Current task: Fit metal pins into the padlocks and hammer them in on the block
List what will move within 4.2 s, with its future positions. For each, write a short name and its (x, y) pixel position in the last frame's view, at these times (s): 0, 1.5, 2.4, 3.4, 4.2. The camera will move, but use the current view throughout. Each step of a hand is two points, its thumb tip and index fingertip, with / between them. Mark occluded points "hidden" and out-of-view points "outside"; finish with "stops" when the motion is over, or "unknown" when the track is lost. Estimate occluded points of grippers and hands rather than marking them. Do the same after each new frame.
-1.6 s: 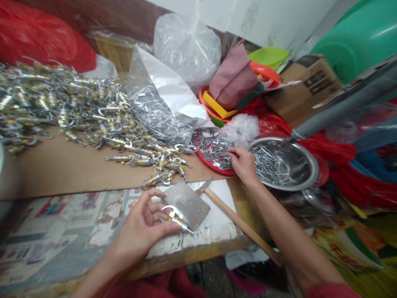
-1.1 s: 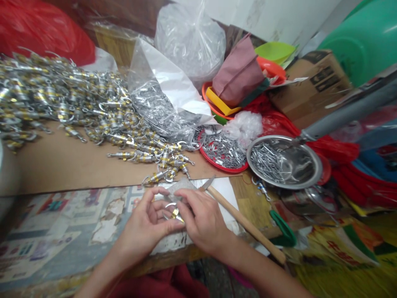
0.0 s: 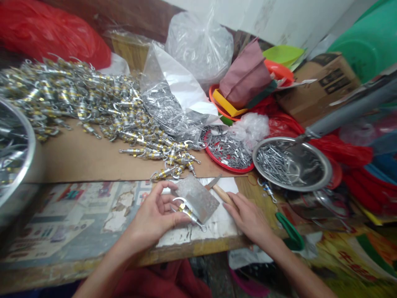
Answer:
left hand: (192, 216)/(177, 189) (186, 208)/(190, 211) (189, 210)/(198, 201) (194, 214)/(181, 184) (191, 207)/(175, 182)
right hand: (229, 204)/(227, 195) (231, 156)/(226, 154) (202, 212)/(203, 213) (199, 220)/(193, 213) (231, 156)/(228, 156)

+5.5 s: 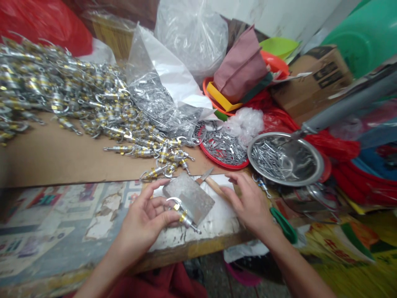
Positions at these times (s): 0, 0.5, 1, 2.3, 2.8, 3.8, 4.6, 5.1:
wooden-handled hammer: (236, 205) (247, 211) (244, 209) (242, 205) stops
left hand: (183, 210)/(168, 182) (182, 210)/(166, 180) (180, 212)/(177, 201) (176, 216)/(183, 209) (183, 214)/(184, 218) (185, 222)/(171, 190) (185, 211)/(167, 179) (181, 211)/(160, 177)
right hand: (222, 190)/(221, 180) (242, 222)/(226, 202) (231, 209)/(226, 190) (193, 210)/(186, 216) (201, 228)/(186, 227) (196, 213)/(189, 211) (220, 155)/(212, 143) (217, 154)/(212, 145)

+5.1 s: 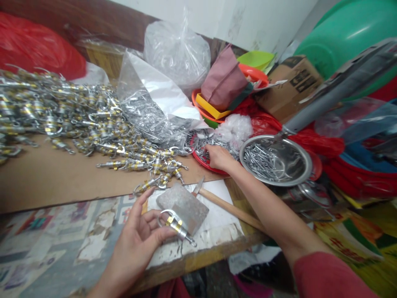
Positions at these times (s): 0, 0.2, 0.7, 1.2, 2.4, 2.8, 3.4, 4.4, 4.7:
silver and brass padlock: (176, 226) (176, 225) (177, 226) (177, 227) (116, 234) (93, 239) (49, 248) stops
wooden-handled hammer: (231, 209) (231, 209) (231, 209) (231, 209) (234, 214) (247, 233) stops
silver and brass padlock: (148, 184) (148, 184) (148, 184) (148, 184) (148, 184) (148, 184) (142, 187) (166, 216) (172, 215)
left hand: (174, 223)/(153, 189) (173, 223)/(151, 190) (174, 223)/(155, 190) (173, 224)/(156, 191) (127, 234)/(109, 201) unknown
right hand: (210, 161)/(205, 152) (211, 157)/(206, 152) (181, 224)/(171, 225) (206, 217)/(187, 214) (221, 207)/(216, 193) (212, 157)/(214, 149) (211, 153)/(209, 155) (175, 214)/(167, 221) (178, 224)/(171, 217)

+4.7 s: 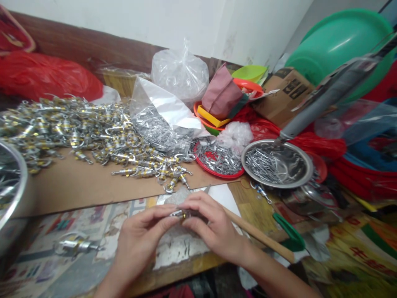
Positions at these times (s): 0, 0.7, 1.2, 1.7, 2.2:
silver and brass padlock: (179, 214) (181, 221) (180, 225) (183, 226) (184, 227)
left hand: (176, 217)/(177, 213) (177, 218)/(179, 219) (179, 219)/(164, 195) (182, 220)/(162, 194) (180, 222)/(160, 195)
right hand: (185, 220)/(179, 214) (195, 229)/(181, 226) (204, 178)/(198, 177) (217, 159)/(213, 157) (194, 218)/(184, 218)

